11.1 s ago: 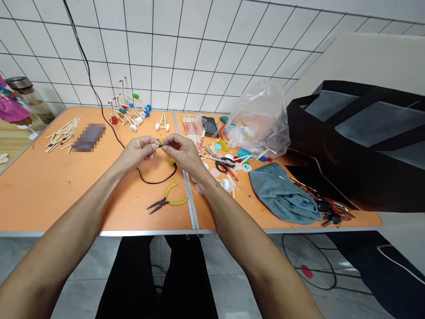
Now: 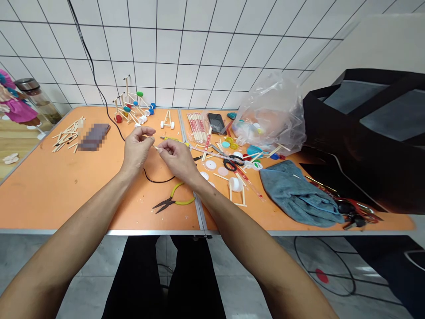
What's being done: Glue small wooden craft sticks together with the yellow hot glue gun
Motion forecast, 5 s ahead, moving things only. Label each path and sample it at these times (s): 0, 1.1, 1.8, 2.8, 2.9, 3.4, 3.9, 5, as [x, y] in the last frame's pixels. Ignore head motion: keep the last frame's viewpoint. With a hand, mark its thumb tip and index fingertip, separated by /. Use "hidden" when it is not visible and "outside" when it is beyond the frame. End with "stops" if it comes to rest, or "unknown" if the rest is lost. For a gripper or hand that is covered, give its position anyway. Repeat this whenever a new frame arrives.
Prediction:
short wooden stick with black tip: [157, 148] [161, 144] [165, 140] [162, 142] stops
left hand: [152, 139]/[152, 132] [164, 138]/[155, 142] [157, 124]/[158, 133] [161, 138]/[157, 140] [161, 138]/[157, 140] [154, 121]/[154, 133] [163, 131]/[152, 141] [160, 127]/[154, 139]
right hand: [158, 149]/[159, 153] [158, 141]/[164, 149] [161, 139]/[167, 146] [161, 142]/[163, 148] [160, 141]/[163, 148] [160, 137]/[164, 145] [157, 140]/[161, 148] [162, 140]/[164, 148]

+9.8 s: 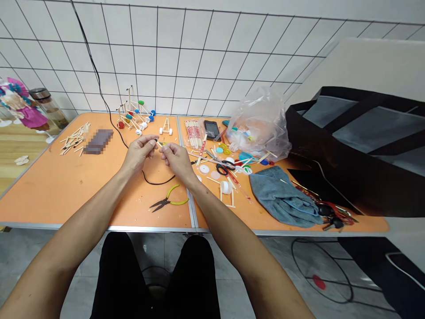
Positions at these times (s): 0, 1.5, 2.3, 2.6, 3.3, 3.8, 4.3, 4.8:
left hand: [158, 141]/[158, 138] [156, 133]/[153, 143] [156, 142]/[152, 146] [155, 143]/[151, 148] [150, 127]/[151, 140] [158, 137]/[151, 145] stops

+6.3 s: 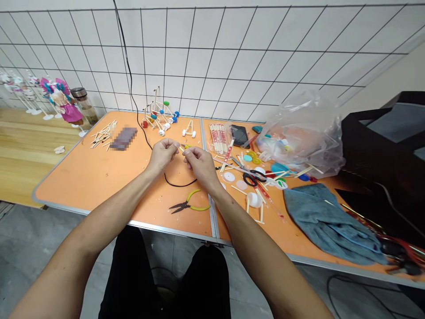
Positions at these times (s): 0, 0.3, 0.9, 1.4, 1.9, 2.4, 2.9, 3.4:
left hand: [181, 142]/[176, 148] [181, 142]/[177, 147] [176, 131]/[177, 145] [182, 142]/[174, 149] [179, 142]/[177, 147] [184, 148]/[179, 148] [185, 148]/[178, 151] [179, 142]/[172, 145]

